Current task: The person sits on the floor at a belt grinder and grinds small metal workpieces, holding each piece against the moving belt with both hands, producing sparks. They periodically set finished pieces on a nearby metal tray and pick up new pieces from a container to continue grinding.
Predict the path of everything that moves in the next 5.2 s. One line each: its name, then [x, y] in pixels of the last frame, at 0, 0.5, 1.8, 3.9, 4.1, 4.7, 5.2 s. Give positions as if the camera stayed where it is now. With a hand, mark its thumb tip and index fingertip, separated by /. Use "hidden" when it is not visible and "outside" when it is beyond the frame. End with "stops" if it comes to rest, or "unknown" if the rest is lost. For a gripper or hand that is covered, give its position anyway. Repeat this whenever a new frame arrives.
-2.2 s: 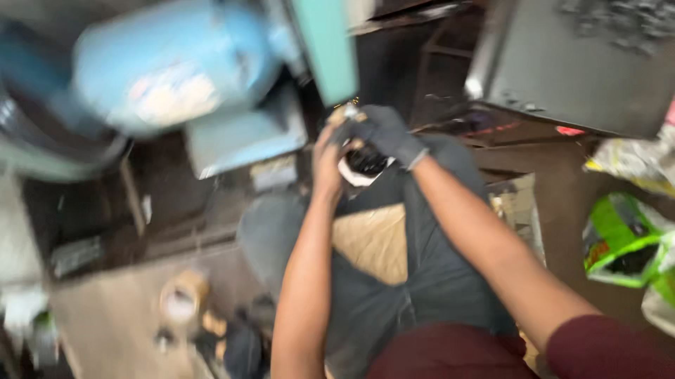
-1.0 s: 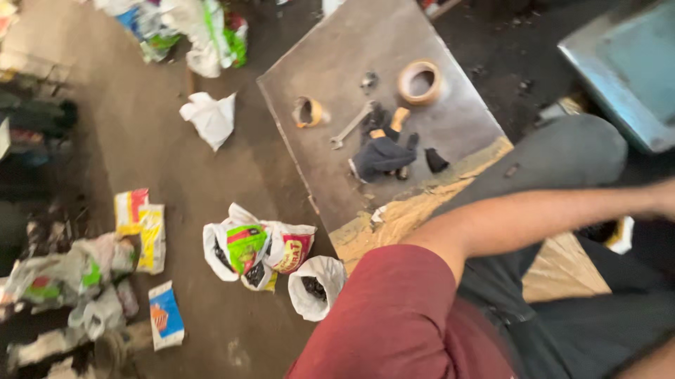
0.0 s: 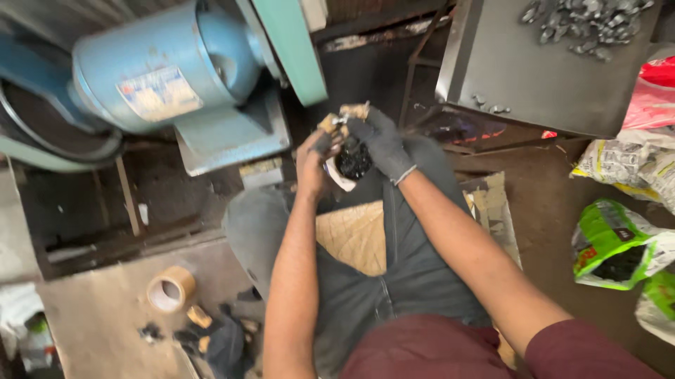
small metal workpiece: [341, 120] [335, 103] [339, 129] hidden hidden hidden hidden
small metal workpiece: [478, 101] [478, 101] [478, 101] hidden hidden [328, 113] [329, 126]
right hand: [352, 120]/[346, 110] [346, 104]/[340, 99] [339, 131]/[340, 115] [376, 151]/[369, 137] [372, 144]/[363, 127] [324, 122]/[332, 121] [333, 141]/[338, 140]

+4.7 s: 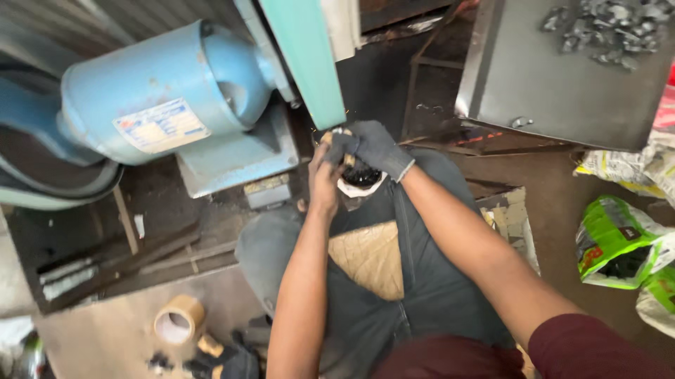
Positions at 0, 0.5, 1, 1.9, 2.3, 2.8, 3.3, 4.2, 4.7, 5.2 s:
small metal workpiece: [340, 131] [344, 146] [341, 146] [345, 124] [344, 156] [331, 134] [354, 142] hidden hidden hidden
left hand: [332, 155]/[332, 138] [335, 163]/[339, 148] [332, 159]/[327, 147] [329, 145]/[340, 128] [333, 160]/[329, 146] [323, 147]/[318, 142] [331, 143]/[332, 143] [341, 169]/[340, 154] [402, 162]/[399, 151] [390, 156]/[379, 132]
right hand: [335, 139]/[341, 136] [345, 159]/[349, 156] [343, 156]/[344, 140] [353, 116]/[347, 114] [351, 163]/[349, 149] [336, 142]/[338, 135] [349, 144]/[351, 126] [448, 76]/[450, 80] unknown

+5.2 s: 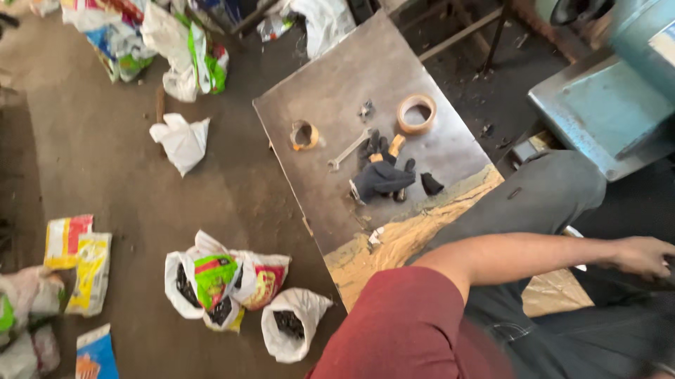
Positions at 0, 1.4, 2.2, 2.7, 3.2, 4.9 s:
small metal workpiece: hidden [667, 236] [666, 246] outside [655, 233] hidden
left hand: outside [641, 232]/[652, 233] [637, 234]/[629, 233] [660, 209]/[670, 222] [620, 219]/[638, 213] unknown
right hand: [654, 278]/[665, 277] [655, 240]/[651, 248] [667, 254]/outside outside [649, 244]/[648, 242] unknown

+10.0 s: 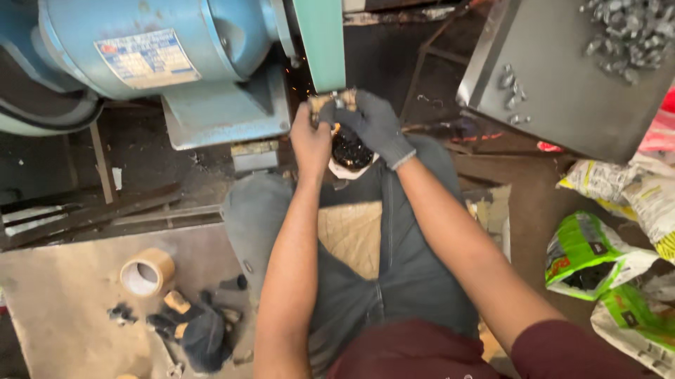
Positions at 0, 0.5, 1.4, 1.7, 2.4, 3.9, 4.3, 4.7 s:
small metal workpiece: [336, 99] [345, 86] hidden hidden hidden hidden hidden hidden
small metal workpiece: [507, 75] [507, 75] hidden hidden hidden [345, 86] [342, 119] [328, 101]
left hand: [322, 123]/[318, 110] [325, 114]/[337, 99] [400, 140]/[407, 122] [386, 143]/[379, 110] [338, 138]/[332, 107] [319, 113]/[333, 100] [325, 131]/[325, 115] [317, 122]/[314, 112]
right hand: [339, 109]/[345, 102] [356, 85]/[350, 81] [412, 115]/[411, 105] [382, 127]/[376, 118] [355, 147]/[343, 134] [357, 88]/[350, 82] [343, 138]/[342, 129] [332, 111]/[337, 109]

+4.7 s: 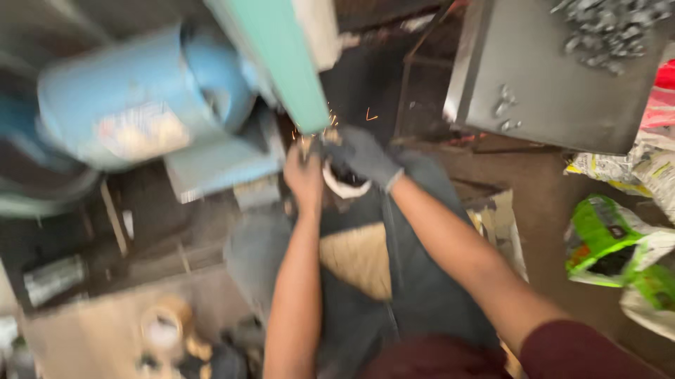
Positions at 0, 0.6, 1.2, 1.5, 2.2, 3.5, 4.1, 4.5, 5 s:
small metal workpiece: [319, 137] [342, 144] [333, 131] hidden hidden hidden hidden hidden hidden
small metal workpiece: [507, 96] [507, 96] [507, 96] hidden hidden [324, 134] [323, 138] [325, 144] [333, 121]
left hand: [312, 154]/[307, 145] [320, 155]/[322, 150] [315, 159]/[325, 145] [350, 178]/[347, 163] [332, 177]/[327, 151] [314, 161]/[318, 144] [323, 158]/[324, 140] [322, 163]/[318, 149] [316, 152]/[323, 137]
right hand: [324, 144]/[329, 140] [343, 144]/[346, 132] [353, 124]/[349, 115] [487, 94]/[503, 81] [344, 181]/[348, 154] [320, 142]/[323, 148] [326, 149]/[328, 146] [329, 156]/[332, 142] [338, 125]/[332, 125]

